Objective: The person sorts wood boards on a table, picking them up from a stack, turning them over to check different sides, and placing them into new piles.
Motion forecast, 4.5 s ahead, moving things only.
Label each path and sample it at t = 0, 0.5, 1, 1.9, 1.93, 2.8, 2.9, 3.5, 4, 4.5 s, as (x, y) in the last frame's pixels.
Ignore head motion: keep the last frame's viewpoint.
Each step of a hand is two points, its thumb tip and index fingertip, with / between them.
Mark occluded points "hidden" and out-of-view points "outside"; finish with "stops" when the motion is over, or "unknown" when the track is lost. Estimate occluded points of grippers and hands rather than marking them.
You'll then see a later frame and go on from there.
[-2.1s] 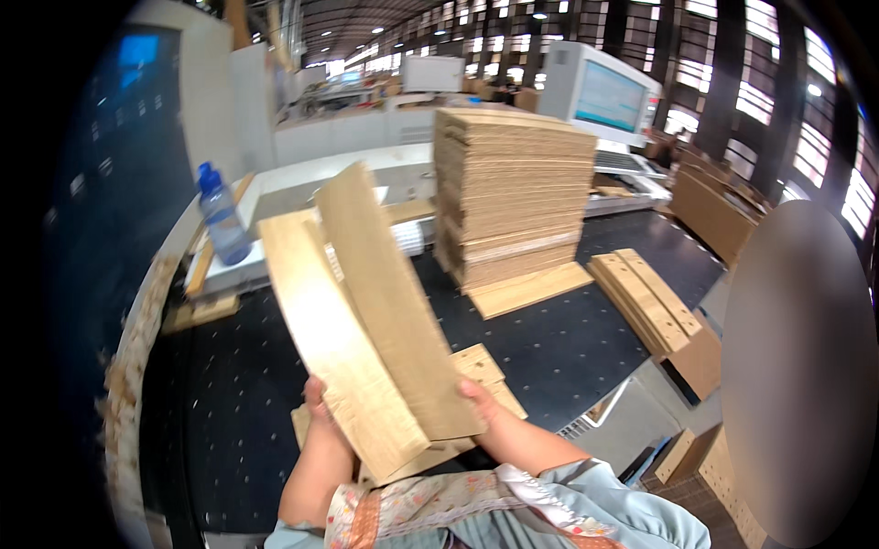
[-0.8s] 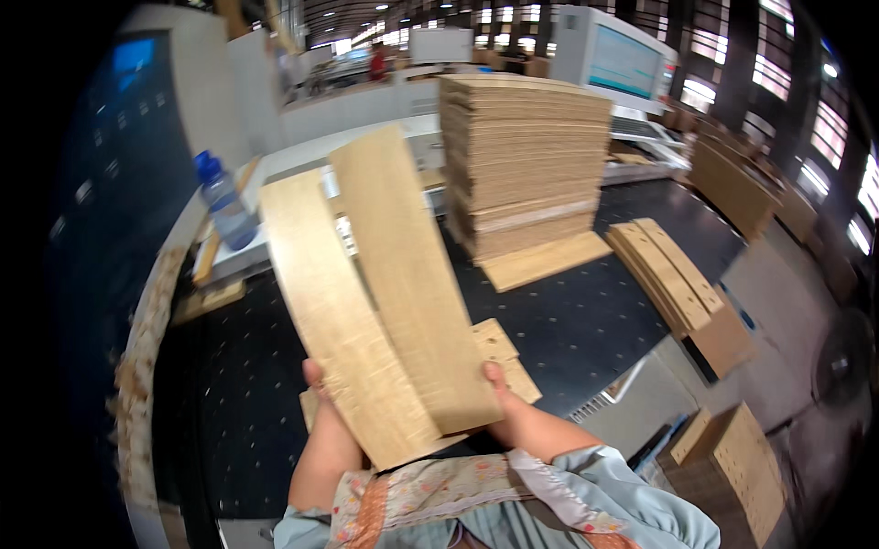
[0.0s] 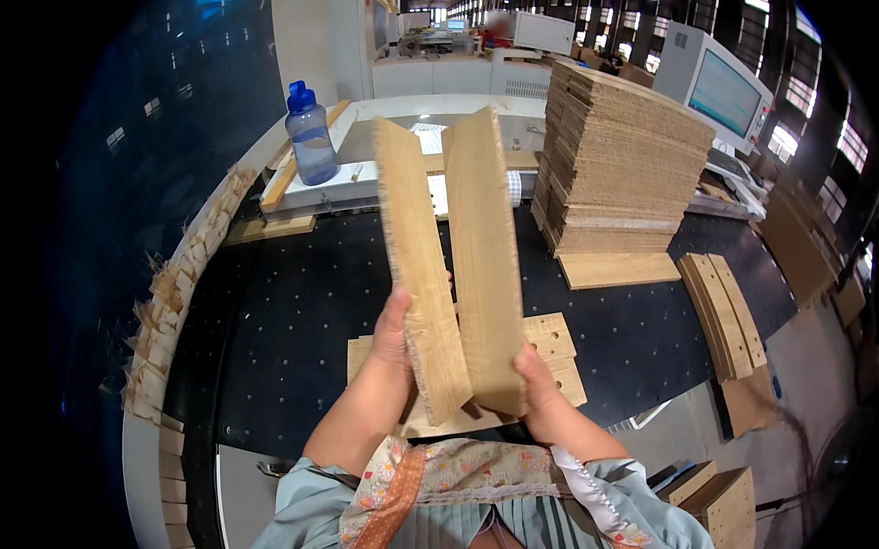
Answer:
plain oak-finish board: (420, 274) (494, 259) (505, 265) (500, 285) (499, 286) (570, 299) (564, 295) (499, 306) (434, 332) (439, 330)
plain oak-finish board: (486, 261) hidden hidden (503, 275) (513, 274) (648, 445) (654, 415) (695, 396) hidden hidden
plain oak-finish board: (619, 269) (619, 269) (619, 269) (619, 269) (619, 269) (619, 269) (619, 269) (619, 269) (622, 268) (637, 299)
left hand: (398, 287)/(439, 266) (421, 283)/(439, 255) (449, 305)/(456, 267) (495, 308)/(513, 281) (501, 307)/(521, 278) (552, 268)/(578, 258) (549, 261)/(575, 254) (462, 274)/(514, 267) (385, 303)/(437, 297) (395, 305)/(445, 302)
right hand: (519, 360)/(481, 321) (549, 352)/(474, 312) (561, 372)/(483, 323) (516, 398)/(549, 335) (522, 399)/(557, 336) (629, 454)/(636, 460) (626, 435)/(633, 443) (695, 410)/(702, 406) (564, 287)/(577, 276) (601, 344)/(608, 325)

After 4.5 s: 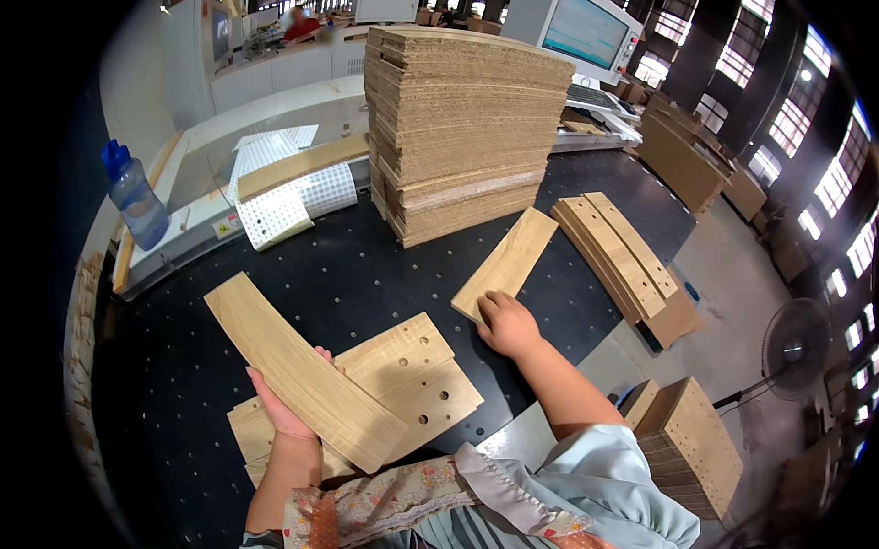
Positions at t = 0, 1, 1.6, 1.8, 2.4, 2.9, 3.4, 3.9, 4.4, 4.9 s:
plain oak-finish board: (298, 376) (289, 375) (275, 364) (274, 361) (278, 354) (273, 355) (274, 371) (276, 387) (264, 372) (251, 375)
plain oak-finish board: (508, 264) (514, 309) (363, 317) (364, 313) (381, 299) (364, 301) (298, 376) (302, 351) (292, 341) (283, 338)
left hand: (246, 367)/(294, 343) (238, 368)/(297, 337) (249, 376)/(298, 334) (251, 380)/(300, 336) (249, 387)/(308, 340) (252, 375)/(301, 338) (251, 381)/(289, 338) (261, 357)/(281, 330) (245, 347)/(261, 319) (236, 347)/(251, 317)
right hand: (480, 325)/(482, 302) (545, 420)/(536, 401) (449, 432)/(438, 415) (449, 431)/(437, 411) (460, 434)/(449, 411) (451, 433)/(441, 406) (394, 439)/(391, 422) (407, 412)/(403, 390) (447, 396)/(431, 378) (445, 381)/(419, 367)

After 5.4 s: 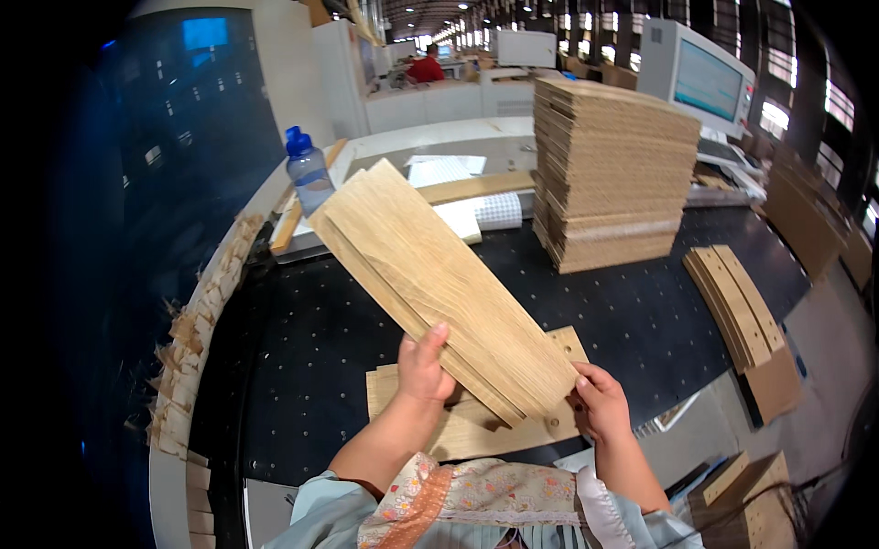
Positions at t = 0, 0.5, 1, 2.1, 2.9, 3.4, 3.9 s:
plain oak-finish board: (405, 318) (419, 315) (439, 328) (442, 321) (427, 340) (407, 330) (394, 308)
plain oak-finish board: (446, 288) (460, 295) (483, 311) (485, 283) (469, 312) (454, 304) (462, 279)
left hand: (441, 325)/(441, 298) (468, 341)/(469, 315) (455, 315)/(471, 299) (422, 312)/(448, 298) (425, 300)/(445, 291) (395, 282)/(420, 278) (354, 267)/(392, 254)
right hand: (577, 379)/(569, 366) (528, 368)/(537, 322) (554, 324)/(519, 310) (503, 245)/(501, 252) (477, 248)/(469, 253) (472, 282)/(467, 284) (491, 256)/(481, 258)

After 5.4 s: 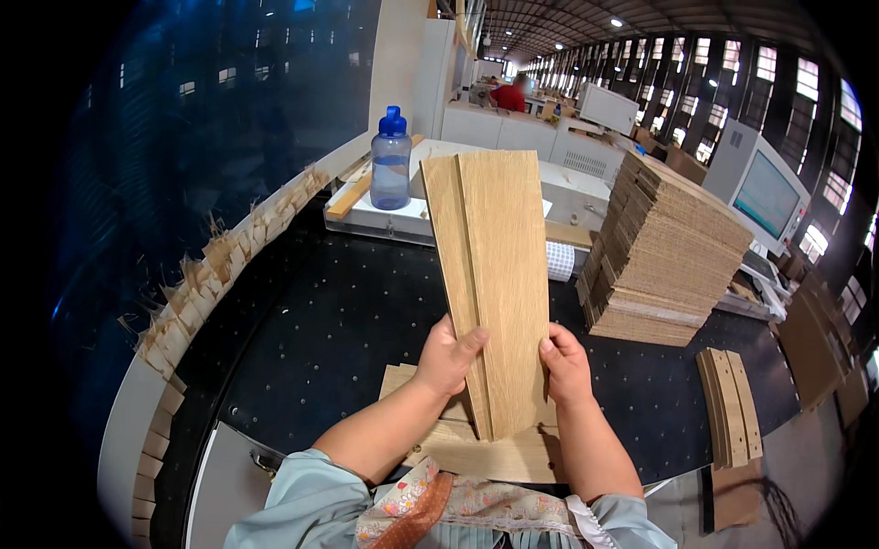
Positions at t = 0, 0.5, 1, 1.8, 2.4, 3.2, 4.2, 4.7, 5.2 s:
plain oak-finish board: (455, 295) (426, 314) (395, 335) hidden hidden (453, 359) (418, 297) (472, 289) (529, 321)
plain oak-finish board: (508, 291) (486, 280) (419, 302) (429, 323) (400, 304) (473, 326) (677, 384) (583, 317) (551, 328)
left hand: (481, 327)/(489, 305) (482, 333)/(471, 293) (437, 359)/(467, 293) (367, 325)/(410, 261) (388, 349)/(418, 261) (425, 314)/(467, 287) (347, 321)/(445, 278) (454, 372)/(497, 298) (525, 395)/(526, 298)
right hand: (543, 342)/(532, 328) (512, 356)/(532, 317) (494, 396)/(502, 358) (559, 417)/(580, 345) (512, 432)/(551, 365) (580, 437)/(591, 358) (813, 367)/(782, 285) (666, 220)/(616, 183) (583, 220)/(565, 185)

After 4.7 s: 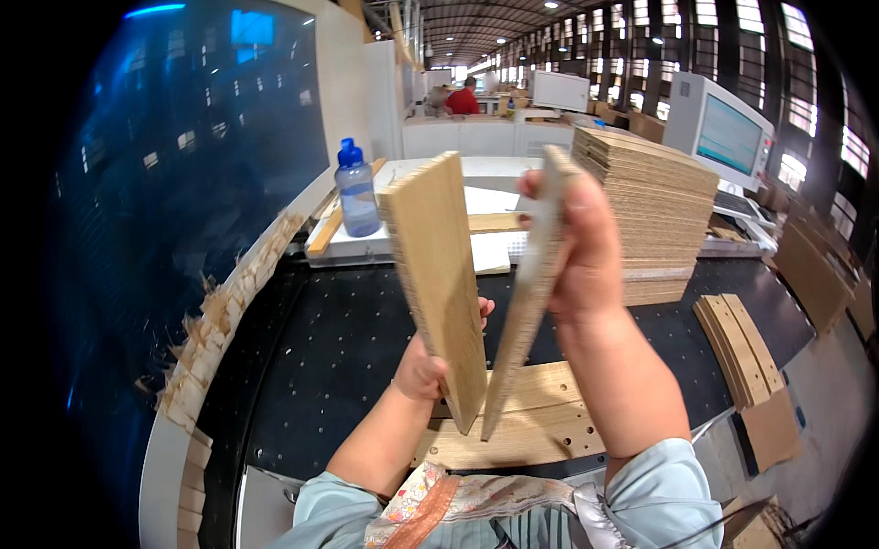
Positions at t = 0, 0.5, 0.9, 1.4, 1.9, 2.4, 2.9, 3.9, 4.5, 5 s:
plain oak-finish board: (442, 288) (498, 303) (392, 285) (354, 355) (346, 354) stops
plain oak-finish board: (529, 285) (511, 305) (404, 297) (374, 356) (361, 364) stops
oak-finish board with drilled holes: (511, 434) (511, 434) (511, 434) (511, 434) (517, 435) (513, 433) (508, 386) (506, 335) (507, 345) (509, 348)
oak-finish board with drilled holes: (515, 388) (515, 388) (515, 388) (515, 388) (515, 388) (515, 388) (512, 366) (505, 322) (505, 327) (501, 329)
left hand: (440, 365)/(472, 292) (513, 374)/(498, 286) (386, 341)/(373, 270) (358, 380)/(366, 327) (397, 467)/(398, 421) (401, 475)/(400, 428) (416, 430)/(413, 377) (466, 361)/(481, 324) (454, 355)/(457, 347) (466, 360)/(469, 355)
right hand: (589, 181)/(547, 161) (514, 201)/(504, 175) (591, 274)/(586, 254) (628, 391)/(631, 384) (593, 458)/(609, 418) (597, 448)/(606, 412) (593, 396)/(604, 368) (543, 338)/(536, 321) (546, 343)/(535, 337) (545, 347)/(540, 342)

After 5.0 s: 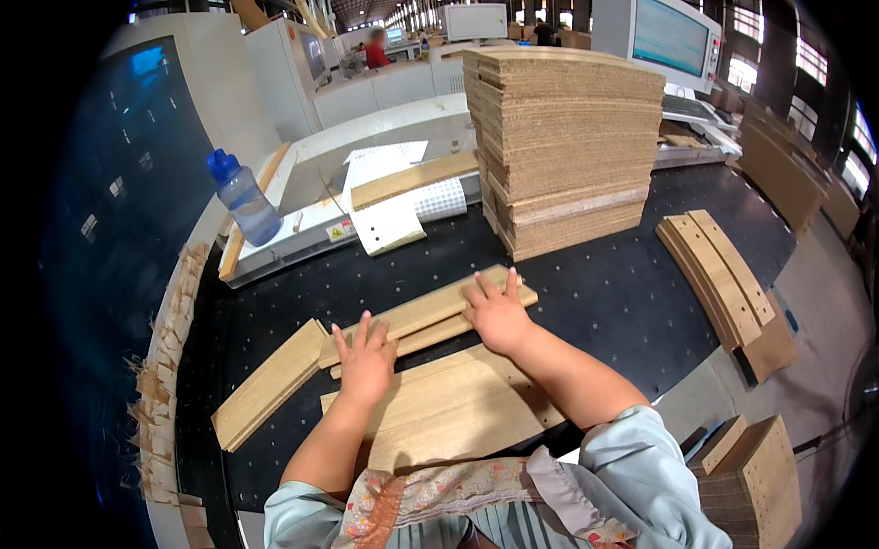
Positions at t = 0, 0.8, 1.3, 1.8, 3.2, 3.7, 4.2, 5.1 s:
oak-finish board with drilled holes: (433, 332) (389, 204) (378, 216) (363, 226) (383, 233) (385, 201) (385, 229) (452, 423)
oak-finish board with drilled holes: (419, 312) (334, 181) (366, 214) (351, 226) (386, 204) (378, 201) (376, 228) hidden
left hand: (390, 356)/(393, 348) (372, 275)/(370, 260) (381, 269)/(369, 249) (379, 268)/(361, 252) (349, 245)/(353, 220) (398, 252)/(377, 223) (379, 262)/(365, 248) (451, 467)/(466, 404)
right hand: (477, 319)/(472, 313) (445, 221)/(441, 187) (398, 247)/(410, 204) (392, 253)/(398, 225) (478, 283)/(481, 261) (445, 259)/(442, 234) (435, 289)/(435, 268) (513, 403)/(512, 405)

